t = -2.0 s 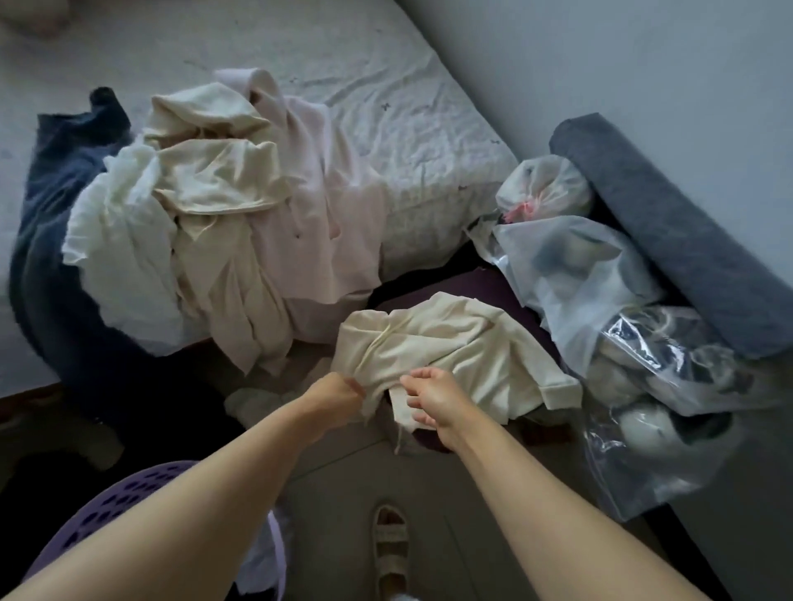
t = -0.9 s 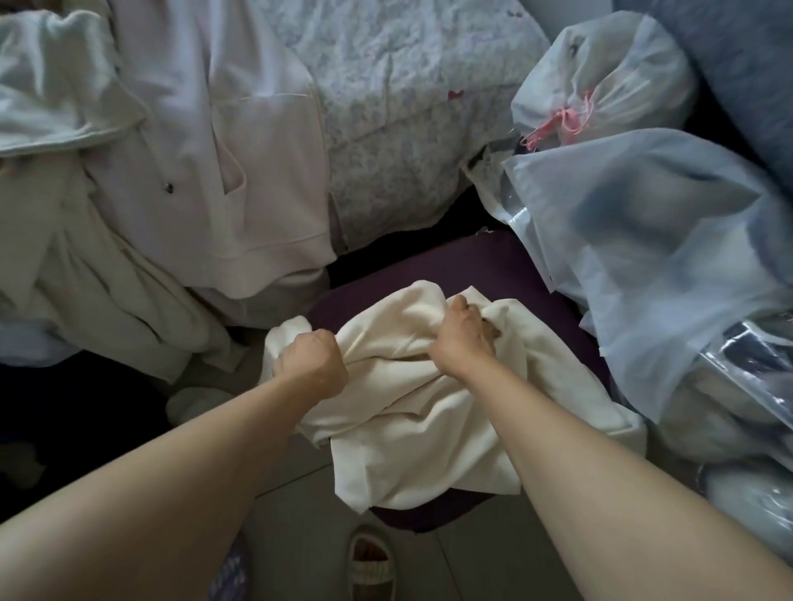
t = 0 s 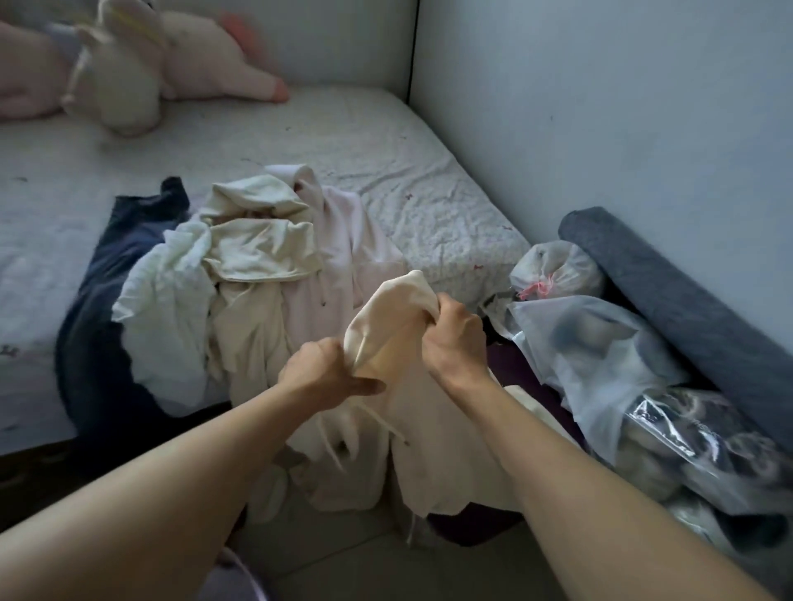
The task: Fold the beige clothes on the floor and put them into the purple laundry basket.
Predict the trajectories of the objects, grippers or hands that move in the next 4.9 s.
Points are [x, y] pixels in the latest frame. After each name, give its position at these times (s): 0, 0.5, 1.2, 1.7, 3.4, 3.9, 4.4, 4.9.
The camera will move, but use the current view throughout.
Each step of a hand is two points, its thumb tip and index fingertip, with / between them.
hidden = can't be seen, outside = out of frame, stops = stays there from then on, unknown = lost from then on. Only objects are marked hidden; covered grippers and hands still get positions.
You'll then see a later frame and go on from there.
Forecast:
beige drawstring garment: [409, 403] [328, 361] [204, 340] [84, 415] [36, 542] [137, 558] outside outside
left hand: [383, 383]/[345, 362] [208, 457]/[204, 275] outside unknown
right hand: [438, 313]/[429, 311] [271, 167]/[199, 185] unknown

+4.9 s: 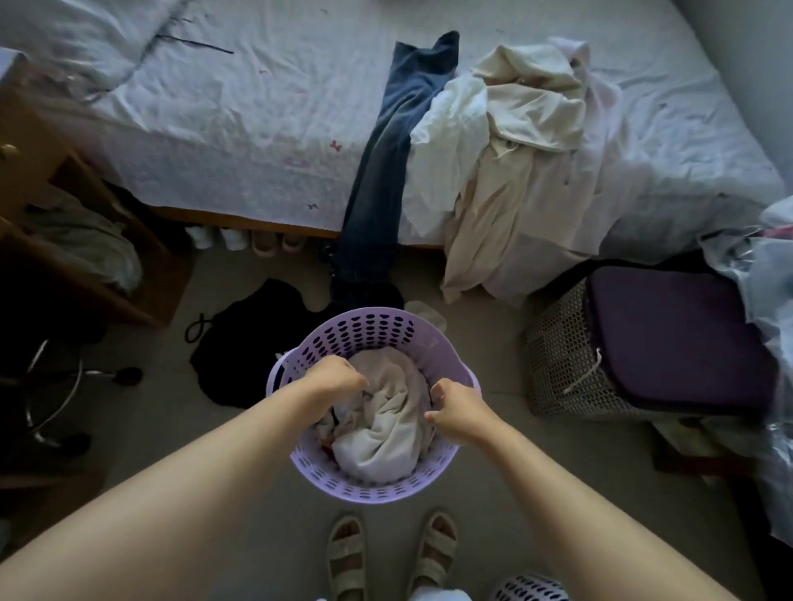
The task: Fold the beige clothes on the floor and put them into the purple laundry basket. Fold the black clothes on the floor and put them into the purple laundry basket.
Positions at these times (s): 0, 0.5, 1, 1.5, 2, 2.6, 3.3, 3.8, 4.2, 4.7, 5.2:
beige drawstring garment: [382, 416] [382, 416] [382, 416] [383, 411] [412, 435] [479, 481] stops
round purple laundry basket: [373, 406] [373, 406] [373, 393] [369, 395] [409, 423] [484, 474] [485, 489] stops
left hand: [361, 383]/[357, 382] [365, 409]/[364, 412] [306, 400]/[306, 387] [281, 393]/[289, 391] [325, 408]/[327, 413] [405, 457]/[405, 453] [406, 471]/[407, 469] [421, 464]/[441, 446] [385, 408]/[399, 394] [280, 356]/[292, 340] [248, 358]/[263, 342]
right hand: [430, 409]/[434, 399] [444, 421]/[450, 409] [452, 426]/[458, 411] [454, 429]/[465, 415] [501, 474]/[507, 443] [588, 548]/[595, 518] [577, 561]/[592, 531] [534, 490]/[535, 481] [458, 415]/[457, 408] [348, 350]/[352, 356] [303, 345]/[303, 341]

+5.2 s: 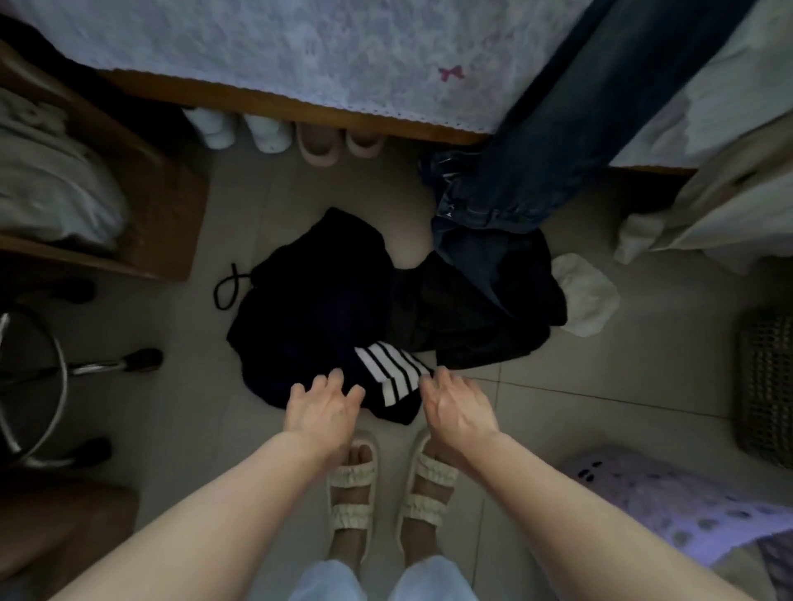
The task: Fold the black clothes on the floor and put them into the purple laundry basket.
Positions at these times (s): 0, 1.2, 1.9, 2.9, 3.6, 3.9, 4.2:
dark garment with white stripes: [320, 316] [323, 315] [360, 315] outside hidden hidden outside
left hand: [332, 431]/[354, 384] [287, 333]/[300, 321] [208, 169]/[263, 170] unknown
right hand: [435, 400]/[428, 380] [375, 348]/[366, 334] [419, 264]/[388, 228] unknown

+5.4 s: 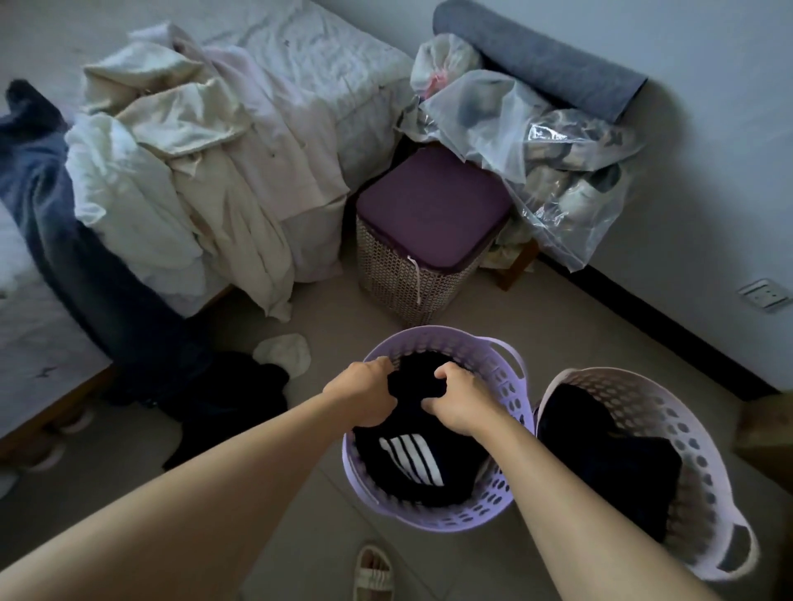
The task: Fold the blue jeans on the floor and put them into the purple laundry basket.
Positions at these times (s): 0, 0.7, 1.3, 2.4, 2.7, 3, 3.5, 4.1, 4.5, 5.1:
blue jeans: [81, 266] [81, 266] [81, 266] [81, 266] [52, 219] [18, 216] outside outside outside outside
left hand: [391, 396]/[387, 371] [65, 445]/[79, 421] [3, 362]/[6, 342] [65, 279]/[45, 274] [62, 288]/[53, 282] [37, 270]/[27, 261] outside outside outside unknown
right hand: [422, 397]/[436, 366] [117, 426]/[159, 386] [39, 328]/[79, 301] [81, 271]/[114, 251] [63, 267]/[73, 270] [3, 231]/[12, 236] outside outside outside unknown

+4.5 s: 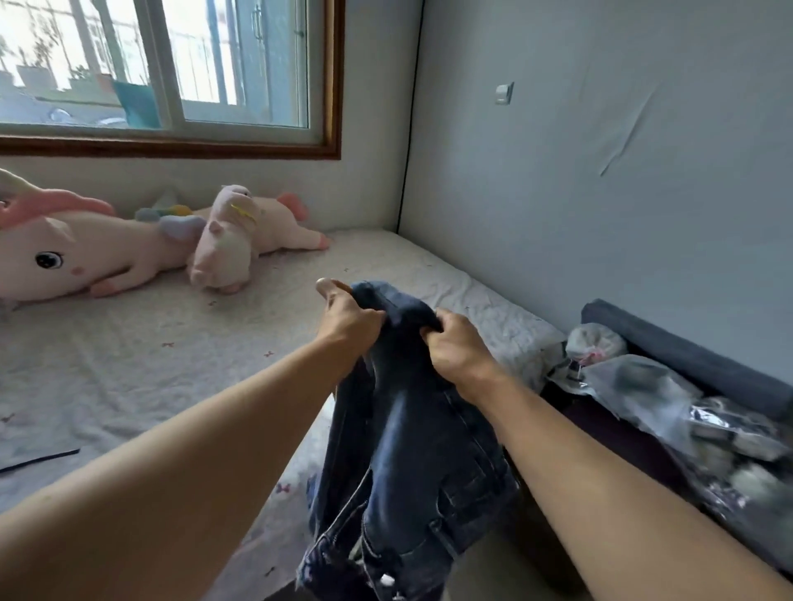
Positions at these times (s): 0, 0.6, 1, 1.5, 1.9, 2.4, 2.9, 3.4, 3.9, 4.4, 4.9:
blue jeans: [409, 440] [532, 473] [655, 468] [730, 523] outside outside outside outside outside outside outside
left hand: [381, 311]/[346, 289] [573, 375]/[539, 328] [678, 512]/[643, 463] outside outside outside outside outside outside outside outside
right hand: [426, 330]/[411, 325] [621, 311]/[620, 322] outside outside outside outside outside outside outside outside outside

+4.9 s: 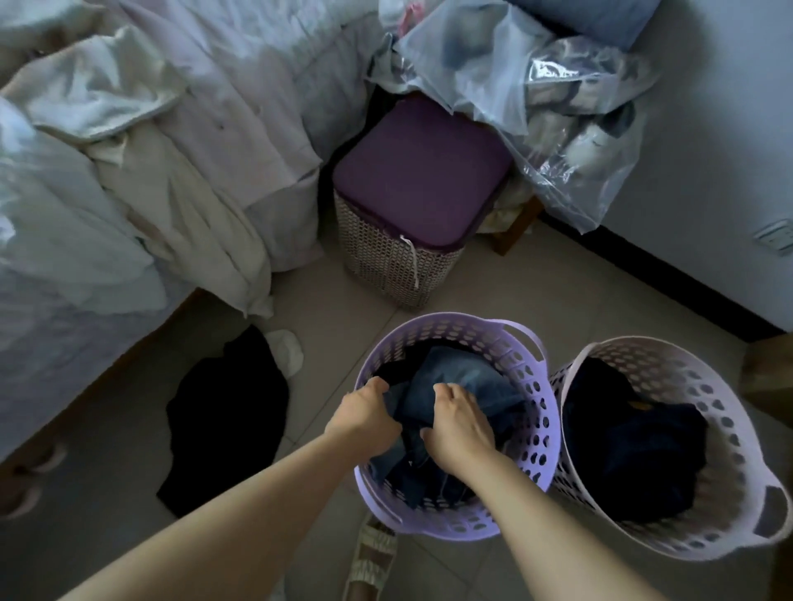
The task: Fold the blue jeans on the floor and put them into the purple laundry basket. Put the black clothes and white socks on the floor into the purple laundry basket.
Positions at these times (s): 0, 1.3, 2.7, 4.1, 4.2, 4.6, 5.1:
plain black garment: [227, 419] [227, 419] [203, 424] [162, 412] [147, 416] [30, 410] outside
left hand: [393, 419]/[386, 386] [194, 448]/[184, 421] [246, 401]/[251, 401] [148, 348]/[158, 348] [133, 335]/[152, 342] [78, 276]/[115, 306] [126, 256]/[137, 217]
right hand: [420, 420]/[435, 382] [218, 434]/[220, 406] [294, 384]/[288, 371] [162, 349]/[181, 362] [149, 338]/[171, 352] [89, 272]/[110, 303] [126, 149]/[155, 211]

